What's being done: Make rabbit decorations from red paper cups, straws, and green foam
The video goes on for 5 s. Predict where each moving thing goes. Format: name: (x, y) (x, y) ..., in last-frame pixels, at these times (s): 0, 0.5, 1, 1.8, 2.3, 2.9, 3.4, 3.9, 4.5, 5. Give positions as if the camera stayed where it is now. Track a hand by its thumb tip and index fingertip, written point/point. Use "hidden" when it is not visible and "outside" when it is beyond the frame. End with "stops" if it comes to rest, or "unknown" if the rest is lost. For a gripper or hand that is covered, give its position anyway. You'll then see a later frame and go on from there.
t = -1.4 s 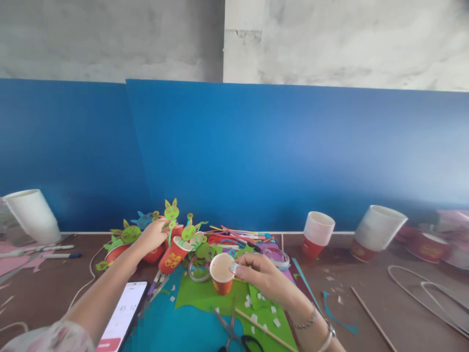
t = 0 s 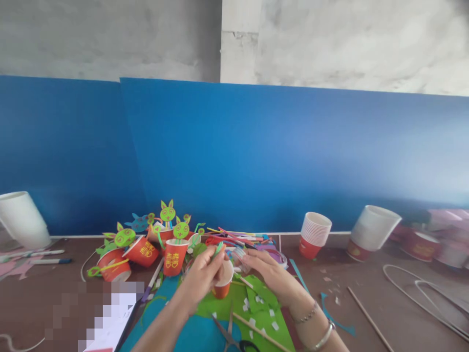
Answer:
clear tape roll: (239, 256) (237, 265) (232, 269) (237, 270) (238, 269) (237, 275) (237, 278) (238, 275) (234, 256) (235, 262)
bundle of green, orange and white straws: (218, 251) (218, 261) (218, 263) (216, 263) (214, 264) (215, 267) (215, 267) (217, 268) (212, 260) (214, 259)
left hand: (228, 249)/(227, 261) (237, 269)/(234, 254) (239, 274)/(234, 270) (241, 277)/(232, 270) (235, 272)/(235, 269) (233, 276)/(231, 277) (233, 280)/(233, 278) (237, 276)/(233, 272) (230, 257)/(225, 265) (231, 254)/(224, 266)
right hand: (242, 256)/(234, 263) (241, 277)/(230, 273) (234, 269)/(232, 280) (243, 273)/(238, 278) (238, 274)/(239, 278) (237, 281)/(239, 283) (240, 282)/(238, 282) (237, 279)/(238, 281) (231, 267)/(230, 266) (232, 273)/(227, 253)

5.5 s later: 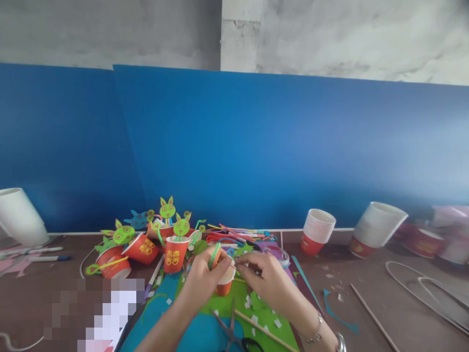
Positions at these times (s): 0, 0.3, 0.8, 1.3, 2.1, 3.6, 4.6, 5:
clear tape roll: (243, 262) hidden hidden hidden hidden (249, 298) (247, 284) (250, 296)
bundle of green, orange and white straws: (215, 257) (215, 266) (235, 266) (242, 278) (234, 267) (235, 280) (235, 266) (241, 281)
left hand: (234, 255)/(227, 263) (226, 249)/(231, 256) (246, 268)/(246, 282) (254, 282)/(252, 297) (237, 264)/(235, 279) (242, 280)/(237, 293) (241, 269)/(235, 282) (248, 285)/(237, 299)
right hand: (238, 264)/(234, 268) (247, 250)/(245, 261) (240, 251)/(239, 254) (241, 260)/(239, 260) (238, 264)/(236, 274) (244, 275)/(240, 276) (253, 270)/(236, 258) (254, 284)/(235, 278)

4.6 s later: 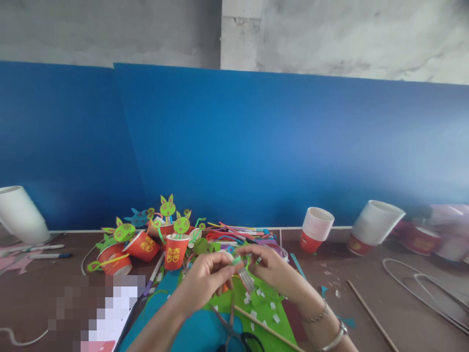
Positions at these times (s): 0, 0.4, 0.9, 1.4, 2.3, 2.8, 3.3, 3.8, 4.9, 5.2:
clear tape roll: (246, 281) (249, 292) (245, 270) (246, 262) (246, 279) (233, 264) (234, 260) (237, 256) (236, 260) (237, 263)
bundle of green, orange and white straws: (234, 263) (241, 277) (250, 300) (252, 313) (235, 271) (228, 253) (225, 250) (224, 248) (238, 275) (242, 284)
left hand: (241, 265)/(235, 278) (248, 281)/(237, 294) (255, 305)/(240, 317) (260, 318)/(242, 332) (245, 289)/(234, 306) (231, 257)/(226, 274) (228, 252)/(225, 267) (229, 251)/(227, 265) (245, 280)/(236, 294) (245, 290)/(238, 306)
right hand: (252, 267)/(235, 255) (254, 280)/(235, 275) (250, 270)/(232, 256) (241, 262)/(232, 252) (248, 264)/(232, 268) (239, 267)/(243, 262) (231, 269)/(239, 264) (231, 259)/(233, 262) (242, 258)/(230, 266) (236, 259)/(233, 270)

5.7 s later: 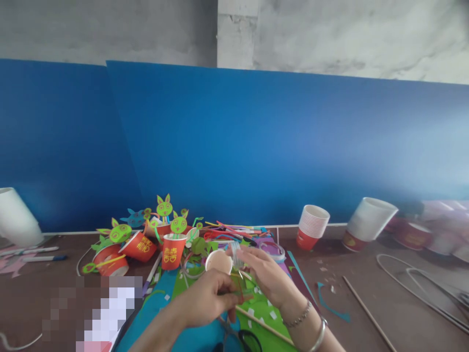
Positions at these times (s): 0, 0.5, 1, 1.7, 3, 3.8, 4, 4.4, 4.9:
clear tape roll: (237, 256) (233, 255) (233, 262) (234, 264) (222, 300) (215, 300) (214, 305) (216, 315) (216, 318)
bundle of green, orange and white straws: (244, 292) (239, 287) (222, 260) (221, 252) (220, 272) (213, 272) (211, 278) (215, 284) (215, 284)
black-handled scissors: (230, 331) (230, 331) (230, 331) (230, 331) (231, 326) (271, 309) (258, 294) (251, 300) (251, 302)
left hand: (251, 299)/(238, 318) (245, 286)/(228, 301) (232, 262)/(223, 275) (228, 252)/(224, 261) (225, 275)/(224, 281) (221, 276)/(222, 277) (227, 282)/(223, 285) (231, 293)/(228, 294) (230, 290)/(227, 292)
right hand: (235, 248)/(228, 256) (233, 258)/(224, 257) (232, 270)/(227, 274) (234, 273)/(234, 279) (242, 336)/(234, 330) (302, 334)/(268, 312) (288, 315)/(257, 292) (272, 312)/(244, 299) (272, 316)/(244, 302)

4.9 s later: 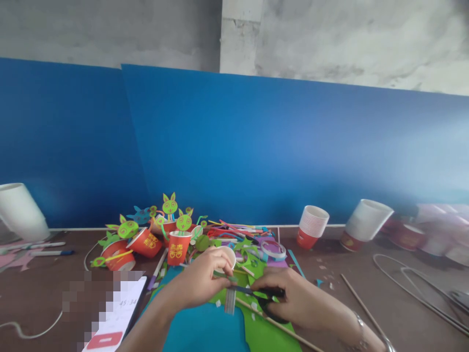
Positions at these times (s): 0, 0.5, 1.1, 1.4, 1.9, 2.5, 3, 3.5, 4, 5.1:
clear tape roll: (230, 300) (215, 317) (208, 327) (206, 331) stops
bundle of green, orange and white straws: (222, 277) (215, 272) (209, 272) (217, 274) (227, 273) (229, 268) (232, 258) (244, 273) (241, 246) (227, 251)
black-handled scissors: (256, 293) (233, 314) (234, 308) (234, 308) (230, 310) stops
left hand: (236, 282)/(234, 284) (233, 252)/(233, 254) (216, 238)/(211, 238) (222, 243)/(214, 240) (235, 250)/(223, 237) (238, 257)/(233, 258) (239, 256)/(235, 261) (236, 269)/(240, 270) (235, 245)/(233, 265) (229, 243)/(227, 258)
right hand: (276, 307)/(249, 294) (251, 341)/(233, 309) (250, 327)/(235, 306) (243, 322)/(237, 306) (235, 251)/(233, 266) (232, 243)/(233, 251) (237, 238)/(239, 251) (238, 245)/(243, 255) (249, 231)/(250, 241) (233, 253)/(228, 261)

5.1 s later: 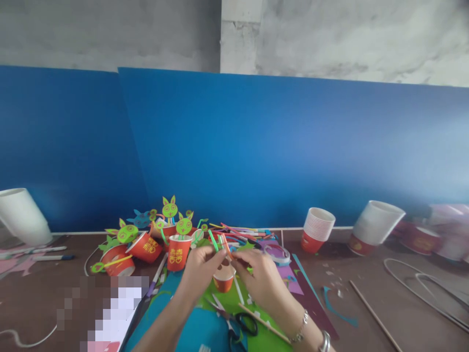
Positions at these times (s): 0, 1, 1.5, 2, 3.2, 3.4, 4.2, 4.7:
red paper cup: (224, 278) (224, 278) (224, 278) (224, 278) (230, 259) stops
bundle of green, orange and white straws: (228, 257) (235, 266) (235, 270) (237, 266) (241, 249) stops
left hand: (229, 248)/(228, 265) (234, 253)/(236, 269) (241, 267)/(239, 282) (238, 260)/(236, 274) (230, 270)/(224, 238) (230, 270)/(224, 239) (229, 269)/(226, 237) (230, 266)/(227, 236)
right hand: (234, 260)/(229, 268) (236, 255)/(236, 263) (234, 268)/(242, 272) (236, 252)/(238, 260) (245, 251)/(242, 251) (244, 251)/(242, 251) (245, 252)/(242, 254) (244, 253)/(242, 255)

